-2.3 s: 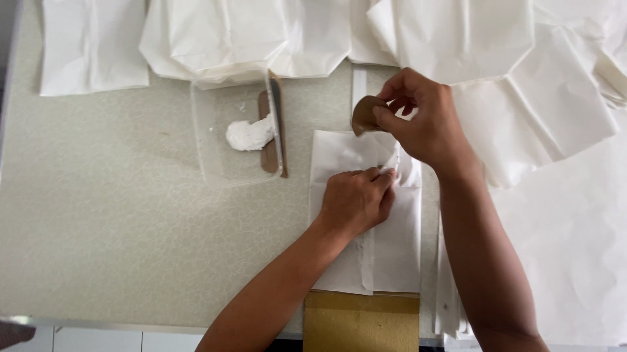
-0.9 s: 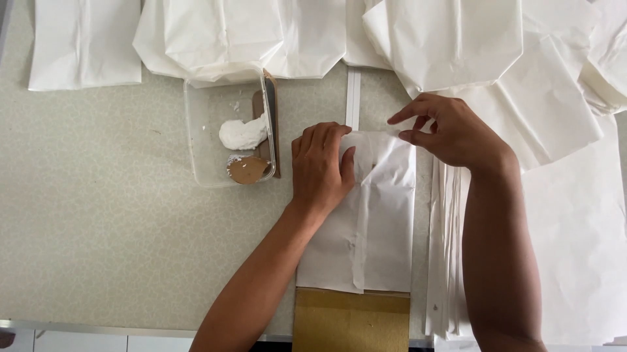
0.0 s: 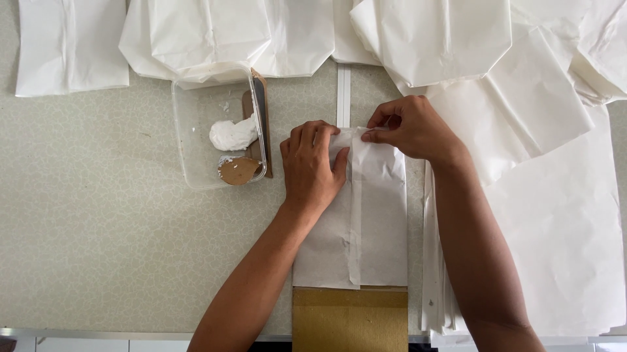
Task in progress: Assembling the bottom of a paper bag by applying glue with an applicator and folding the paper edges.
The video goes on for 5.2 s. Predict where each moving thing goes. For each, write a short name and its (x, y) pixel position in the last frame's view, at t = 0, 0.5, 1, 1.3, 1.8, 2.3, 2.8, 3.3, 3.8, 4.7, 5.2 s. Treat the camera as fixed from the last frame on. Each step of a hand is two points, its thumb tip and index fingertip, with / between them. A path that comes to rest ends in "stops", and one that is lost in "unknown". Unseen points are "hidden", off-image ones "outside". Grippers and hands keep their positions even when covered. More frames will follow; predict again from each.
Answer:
left hand: (345, 149)/(337, 133) (344, 149)/(339, 128) (344, 140)/(336, 146) (361, 157)/(339, 138) (351, 159)/(341, 138) (348, 168)/(346, 139) (349, 169)/(350, 158) (347, 164)/(350, 151) (337, 157)/(349, 145) stops
right hand: (367, 140)/(371, 133) (363, 139)/(369, 131) (361, 138)/(371, 117) (361, 139)/(371, 116) (360, 127)/(375, 110) (363, 142)/(370, 108) (358, 134)/(373, 105) (363, 131)/(374, 105) (355, 160)/(367, 99) (351, 167)/(369, 104) (347, 166)/(368, 105)

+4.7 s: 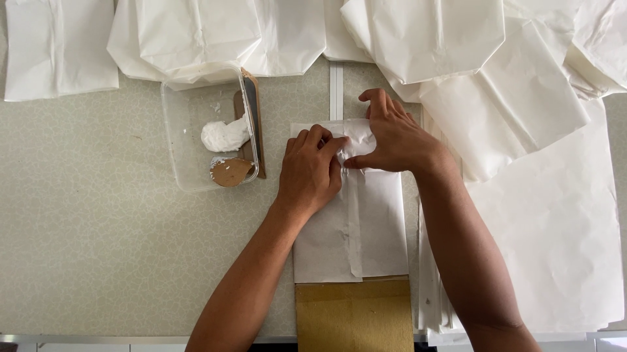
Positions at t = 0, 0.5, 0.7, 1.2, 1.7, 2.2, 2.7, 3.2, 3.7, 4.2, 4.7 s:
brown folded cardboard glue applicator: (230, 172) (230, 172) (230, 172) (230, 172) (230, 172) (230, 172) (225, 173) (269, 117) (373, 111) (364, 105) (359, 99)
left hand: (331, 157)/(344, 144) (331, 156)/(344, 145) (331, 156)/(344, 144) (330, 154)/(344, 133) (331, 151)/(337, 131) (329, 147)/(331, 136) (337, 152)/(332, 137) (333, 143)/(328, 149) (330, 145)/(332, 137) (333, 148)/(325, 132) (334, 148)/(322, 140)
right hand: (345, 166)/(362, 102) (341, 165)/(361, 103) (341, 156)/(363, 101) (357, 128)/(365, 102) (370, 88)/(365, 107) (348, 139)/(366, 125) (234, 183)/(239, 175) (290, 138)/(286, 108) (358, 127)/(369, 114) (356, 121)/(371, 119) (354, 117)/(365, 113)

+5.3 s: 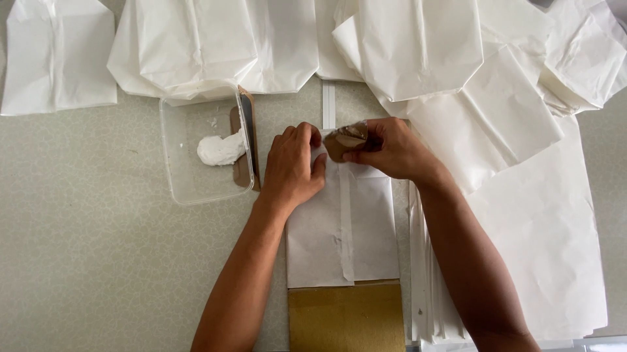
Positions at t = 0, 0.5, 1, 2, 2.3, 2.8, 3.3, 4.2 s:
brown folded cardboard glue applicator: (344, 143) (339, 151) (342, 193) (339, 217) (338, 217) (339, 252) (334, 266) (326, 215)
left hand: (321, 158)/(319, 144) (316, 158)/(313, 129) (320, 156)/(308, 119) (320, 156)/(308, 116) (320, 157)/(308, 117) (320, 157)/(309, 117) (321, 157)/(309, 117) (323, 154)/(318, 125)
right hand: (342, 159)/(346, 148) (335, 166)/(344, 157) (348, 204)/(354, 200) (346, 231)/(356, 225) (347, 231)/(357, 227) (357, 256)/(358, 250) (351, 270)/(354, 261) (320, 219)/(315, 210)

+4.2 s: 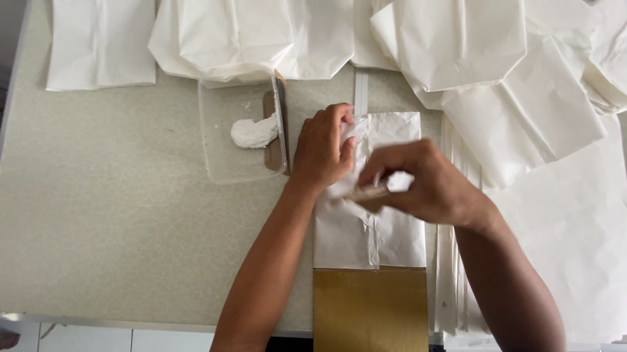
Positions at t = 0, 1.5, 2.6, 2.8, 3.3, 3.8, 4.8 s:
brown folded cardboard glue applicator: (362, 198) (263, 150) stops
left hand: (353, 142)/(350, 113) (356, 136)/(358, 114) (342, 132)/(316, 90) (345, 133)/(322, 92) (345, 134)/(325, 95) (345, 135)/(323, 95) (346, 134)/(320, 93)
right hand: (357, 202)/(353, 192) (402, 128)/(404, 100) (410, 115)/(410, 111) (396, 126)/(401, 124) (384, 152)/(390, 137) (388, 162)/(394, 133) (372, 145)/(374, 124)

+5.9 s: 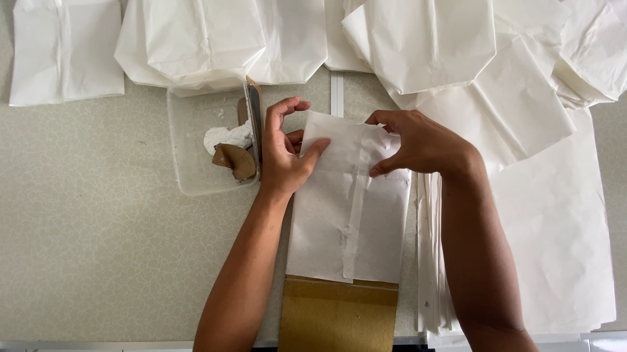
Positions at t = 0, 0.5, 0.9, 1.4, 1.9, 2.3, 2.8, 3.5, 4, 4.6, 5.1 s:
white paper bag: (350, 198) (353, 184) (355, 185) (354, 184) (349, 175) (345, 174) (348, 169) (350, 177) (353, 180) stops
gold cardboard template: (339, 315) (341, 307) (343, 306) (343, 306) (341, 298) (339, 299) (354, 294) (355, 297) stops
left hand: (326, 140)/(297, 100) (346, 165)/(324, 112) (348, 165)/(327, 114) (345, 164)/(324, 112) (334, 152)/(311, 112) (326, 149)/(321, 146) (317, 146)/(313, 146) (325, 162)/(320, 169) (339, 163)/(339, 159) (329, 158)/(323, 162) (325, 161)/(322, 161)
right hand: (373, 178)/(370, 134) (376, 165)/(375, 117) (364, 166)/(358, 114) (351, 161)/(346, 114) (336, 140)/(332, 115) (345, 128)/(334, 102) (379, 154)/(384, 109) (375, 167)/(375, 165) (377, 161)/(372, 157) (352, 163)/(359, 152) (350, 165)/(356, 170)

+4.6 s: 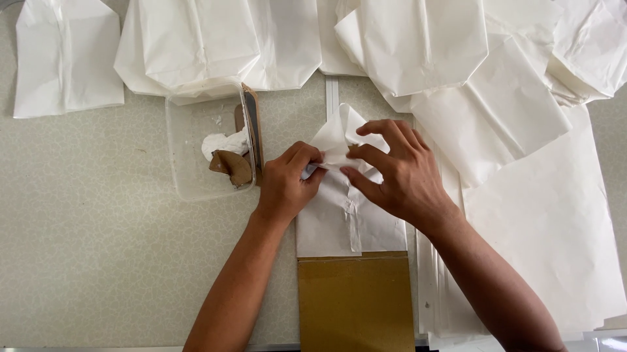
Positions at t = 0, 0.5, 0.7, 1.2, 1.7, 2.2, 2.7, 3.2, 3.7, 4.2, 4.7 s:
gold cardboard template: (355, 302) (355, 302) (355, 302) (354, 297) (342, 299) (351, 301) (358, 304) stops
left hand: (324, 162)/(318, 166) (320, 164)/(317, 165) (320, 163)/(320, 166) (314, 158)/(309, 168) (323, 176)/(318, 170) (337, 181)/(324, 169) (340, 183)/(337, 135) (344, 190)/(338, 135) (343, 194)/(336, 138) (348, 195)/(339, 179) (344, 164)/(339, 169)
right hand: (345, 166)/(352, 155) (344, 168)/(350, 173) (345, 173)/(348, 176) (377, 164)/(374, 148) (374, 168)/(374, 168) (358, 174)/(367, 149) (353, 184)/(351, 142) (361, 186)/(354, 150) (354, 186)/(355, 148) (369, 184)/(361, 155) (356, 170)/(353, 161)

